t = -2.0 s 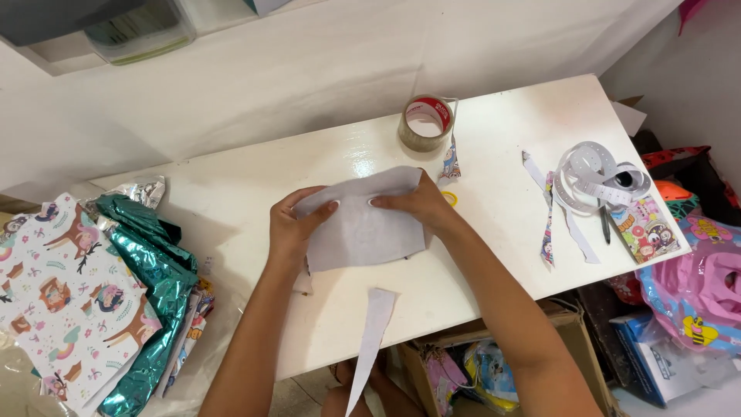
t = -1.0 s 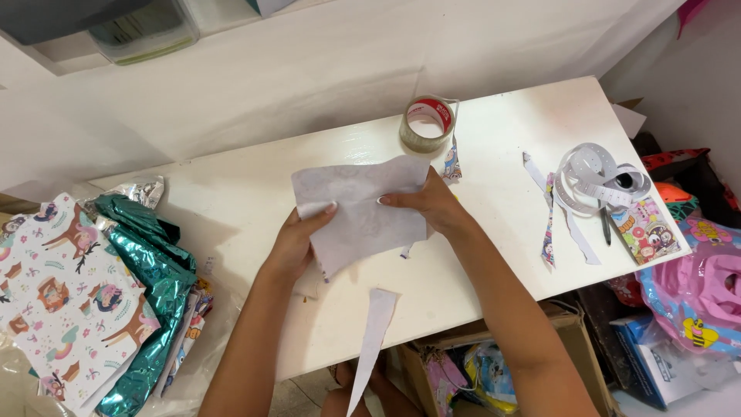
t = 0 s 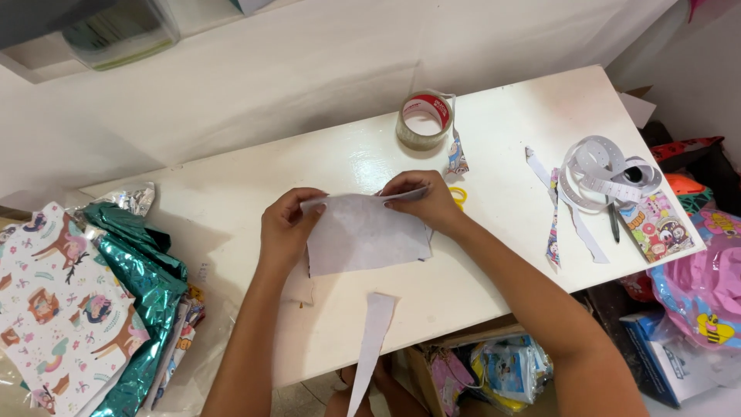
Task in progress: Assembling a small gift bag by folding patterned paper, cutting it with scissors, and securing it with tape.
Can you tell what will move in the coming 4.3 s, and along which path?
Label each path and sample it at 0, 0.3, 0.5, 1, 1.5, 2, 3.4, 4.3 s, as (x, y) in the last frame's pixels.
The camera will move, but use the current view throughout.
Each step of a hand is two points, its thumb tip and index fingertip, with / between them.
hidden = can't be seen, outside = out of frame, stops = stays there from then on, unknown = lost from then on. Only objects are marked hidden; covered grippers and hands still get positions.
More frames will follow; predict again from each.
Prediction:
left hand: (321, 208)/(322, 196) (317, 224)/(336, 205) (319, 227)/(336, 209) (325, 206)/(335, 200) (319, 212)/(333, 202) (319, 208)/(329, 205) (342, 221)/(357, 210) (324, 206)/(332, 200)
right hand: (386, 208)/(382, 192) (388, 216)/(381, 207) (389, 221)/(383, 208) (402, 197)/(394, 179) (393, 200)/(391, 193) (392, 199)/(378, 193) (393, 191)/(387, 190) (395, 197)/(384, 164)

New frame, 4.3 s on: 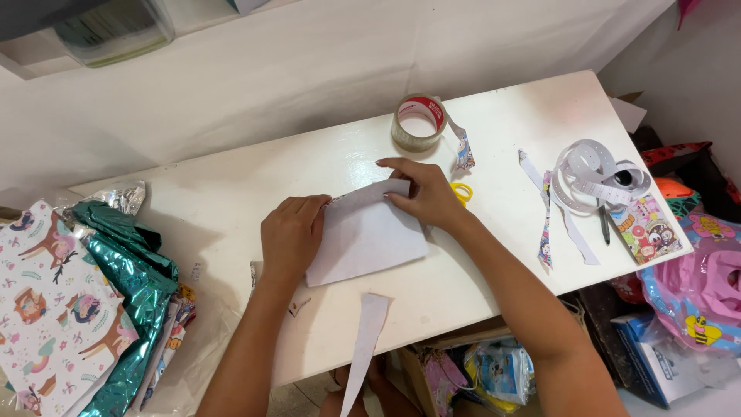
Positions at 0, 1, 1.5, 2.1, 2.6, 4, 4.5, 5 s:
left hand: (318, 206)/(326, 200) (332, 217)/(341, 216) (339, 216)/(347, 207) (339, 213)/(349, 205) (326, 212)/(333, 204) (331, 226)/(341, 204) stops
right hand: (389, 197)/(379, 164) (391, 216)/(375, 209) (384, 201)/(376, 195) (389, 184)/(388, 186) (399, 192)/(397, 191) (388, 201)/(375, 188) (391, 184)/(394, 186) (381, 203)/(382, 201)

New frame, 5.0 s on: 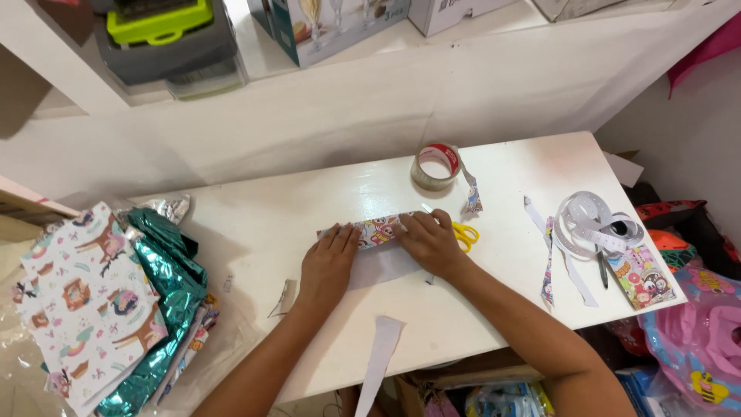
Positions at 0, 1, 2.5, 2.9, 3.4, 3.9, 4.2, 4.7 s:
cartoon-patterned wrapping paper sheet: (377, 247) (379, 244) (370, 241) (367, 241) stops
right hand: (396, 232)/(397, 230) (398, 225)/(399, 226) (395, 243)/(391, 220) (384, 240)/(387, 217) (357, 283)/(353, 222) (368, 256)/(371, 226) (368, 254)/(377, 223) (367, 255)/(375, 221)

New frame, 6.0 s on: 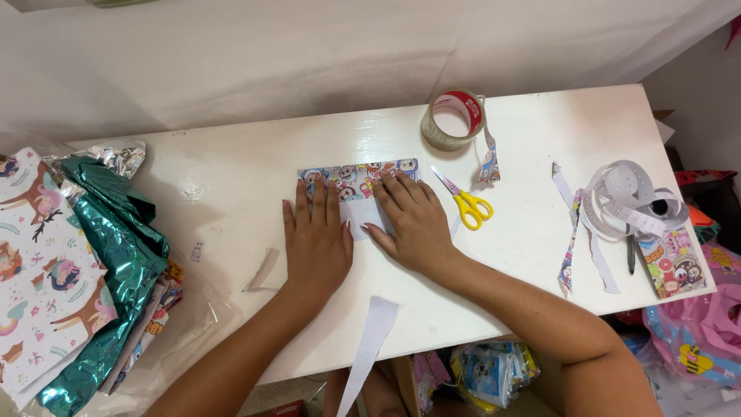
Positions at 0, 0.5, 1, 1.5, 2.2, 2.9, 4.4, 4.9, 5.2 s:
left hand: (346, 221)/(331, 187) (350, 223)/(336, 187) (350, 223)/(337, 188) (351, 222)/(338, 187) (356, 225)/(342, 191) (355, 225)/(343, 190) (353, 216)/(337, 165) (378, 253)/(363, 187) (355, 243)/(360, 211)
right hand: (364, 225)/(374, 185) (365, 224)/(382, 181) (363, 225)/(385, 176) (365, 223)/(390, 174) (365, 223)/(393, 174) (367, 216)/(388, 166) (374, 210)/(404, 164) (370, 231)/(372, 183) (380, 247)/(371, 187)

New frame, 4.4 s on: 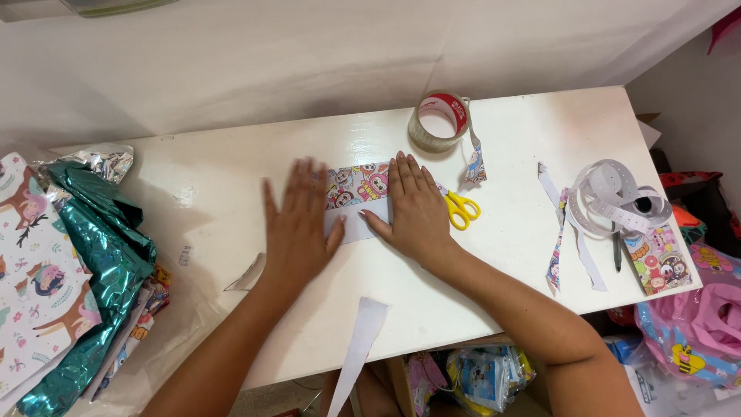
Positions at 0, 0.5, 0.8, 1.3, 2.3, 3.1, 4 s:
cartoon-patterned wrapping paper sheet: (355, 203) (352, 211) (353, 208) (351, 200) (346, 184) stops
left hand: (341, 217)/(325, 166) (366, 253)/(351, 187) (344, 244)/(349, 212) (336, 237)/(347, 206) (334, 219)/(339, 211) (313, 207)/(316, 203) (310, 202)/(306, 201)
right hand: (363, 211)/(391, 165) (358, 232)/(360, 183) (368, 247)/(359, 188) (383, 238)/(362, 209) (392, 201)/(385, 197) (395, 189)/(404, 185) (398, 181)/(410, 181)

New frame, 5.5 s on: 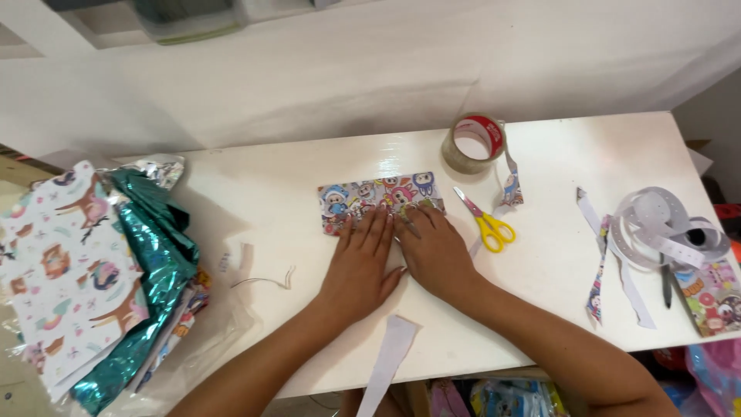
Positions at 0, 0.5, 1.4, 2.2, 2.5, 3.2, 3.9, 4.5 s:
left hand: (404, 271)/(391, 221) (405, 271)/(391, 220) (406, 273)/(384, 220) (402, 273)/(367, 223) (403, 273)/(392, 225) (402, 271)/(384, 219) (400, 266)/(375, 217) (400, 267)/(381, 214)

